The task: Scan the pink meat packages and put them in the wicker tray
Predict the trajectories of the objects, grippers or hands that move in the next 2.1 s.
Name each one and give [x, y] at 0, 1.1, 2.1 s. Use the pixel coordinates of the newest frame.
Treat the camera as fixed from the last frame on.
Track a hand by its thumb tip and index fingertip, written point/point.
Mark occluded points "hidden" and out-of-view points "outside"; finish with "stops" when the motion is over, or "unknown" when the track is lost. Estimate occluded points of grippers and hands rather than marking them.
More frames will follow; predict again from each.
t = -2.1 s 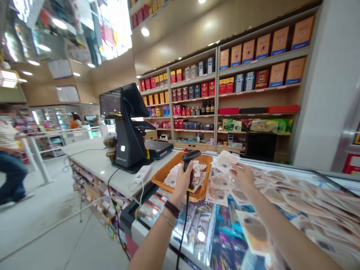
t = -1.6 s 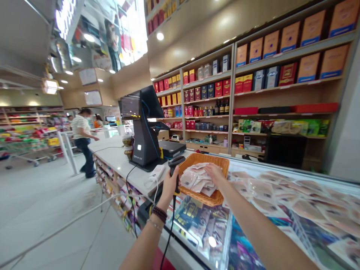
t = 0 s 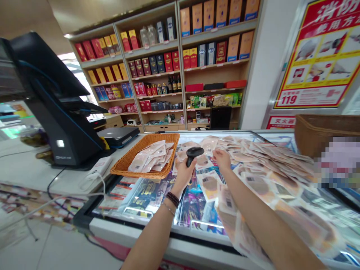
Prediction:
black barcode scanner: [193, 155] [192, 153] [123, 157]
pink meat package: [206, 160] [207, 148] [162, 151]
left hand: [198, 157]/[193, 165] [198, 156]/[193, 162] [127, 156]/[130, 166]
right hand: [210, 149]/[213, 152] [210, 147]/[212, 149] [169, 147]/[166, 144]

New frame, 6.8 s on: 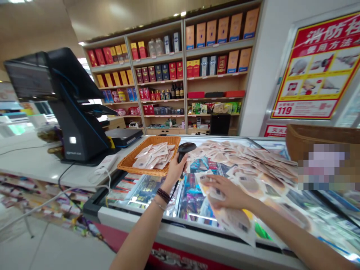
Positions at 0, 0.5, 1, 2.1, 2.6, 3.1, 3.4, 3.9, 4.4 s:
black barcode scanner: [184, 151] [191, 152] [194, 154] [190, 150] [146, 143] [133, 151] [154, 148] [190, 156] [197, 160]
pink meat package: hidden [206, 159] [213, 157] [208, 149] [172, 140] [154, 158] hidden hidden hidden
pink meat package: [214, 191] [208, 177] [206, 177] [206, 177] [206, 177] [206, 177] [206, 177] [206, 176] [210, 171]
left hand: [190, 153]/[184, 160] [196, 153]/[190, 161] [198, 157]/[194, 164] [194, 154]/[191, 161] [150, 145]/[150, 153] [138, 152]/[137, 162] [160, 148]/[158, 158] [195, 158]/[191, 165] [202, 162]/[196, 169]
right hand: [211, 207]/[203, 185] [201, 164]/[205, 156] [213, 155]/[215, 151] [213, 146]/[213, 145] [178, 140]/[182, 137] [178, 146]/[178, 142] [203, 147]/[204, 146] [207, 174]/[212, 172] [210, 174]/[215, 171]

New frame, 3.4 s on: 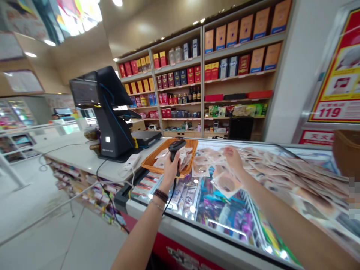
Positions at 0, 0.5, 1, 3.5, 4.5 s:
black barcode scanner: [175, 149] [210, 160] [218, 164] [177, 150] [210, 160]
pink meat package: [227, 183] [227, 182] [233, 178] hidden hidden
left hand: [181, 150]/[178, 160] [216, 162]/[211, 169] [223, 168]/[216, 174] [182, 152]/[178, 161] [216, 161]/[211, 168]
right hand: [223, 152]/[224, 150] [228, 181]/[233, 179] [231, 181]/[237, 179] [217, 151]/[215, 152] [224, 174]/[230, 174]

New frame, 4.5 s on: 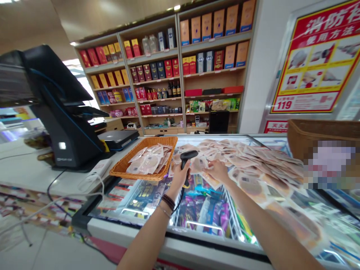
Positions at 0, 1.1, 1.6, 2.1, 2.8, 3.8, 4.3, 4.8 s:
black barcode scanner: [187, 158] [195, 159] [172, 147] [130, 150] [162, 147] [198, 162] stops
pink meat package: [200, 164] [208, 155] [201, 149] [154, 158] hidden hidden hidden hidden
pink meat package: [213, 180] [213, 180] [213, 180] [213, 180] [213, 180] [214, 173] [204, 184] hidden
left hand: [192, 159]/[189, 166] [200, 164]/[195, 169] [175, 149]/[174, 157] [132, 151]/[134, 162] [167, 149]/[165, 158] [202, 165]/[197, 172] stops
right hand: [203, 169]/[208, 168] [212, 157]/[216, 161] [206, 149]/[210, 153] [160, 142]/[161, 146] [212, 147]/[210, 148] [219, 160]/[221, 165] [212, 181]/[211, 171] unknown

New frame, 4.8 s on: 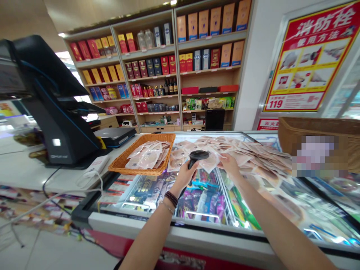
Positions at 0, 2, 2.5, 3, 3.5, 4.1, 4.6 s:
black barcode scanner: [197, 157] [130, 151] [178, 147] [184, 154] [187, 154] [181, 150] [134, 141]
pink meat package: hidden hidden [196, 161] [198, 158] [204, 152] [202, 146] [156, 141]
left hand: [200, 161]/[194, 168] [132, 151]/[133, 162] [183, 148]/[180, 156] [190, 155]/[186, 162] [191, 155]/[188, 163] [185, 151]/[183, 160] [138, 141]/[140, 152]

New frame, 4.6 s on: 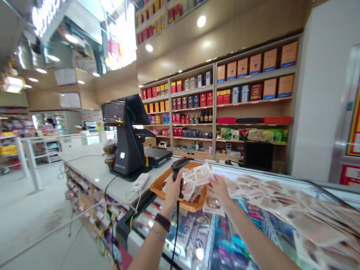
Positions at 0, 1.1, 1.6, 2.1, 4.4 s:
black barcode scanner: [178, 167] [209, 183] [224, 191] [232, 196] [182, 178]
pink meat package: hidden [221, 205] [231, 208] hidden hidden
left hand: [183, 169]/[181, 179] [216, 186]/[211, 195] [230, 195]/[224, 205] [238, 202]/[231, 208] [186, 179]/[183, 189]
right hand: [206, 175]/[208, 177] [232, 210]/[229, 204] [228, 211]/[236, 209] unknown

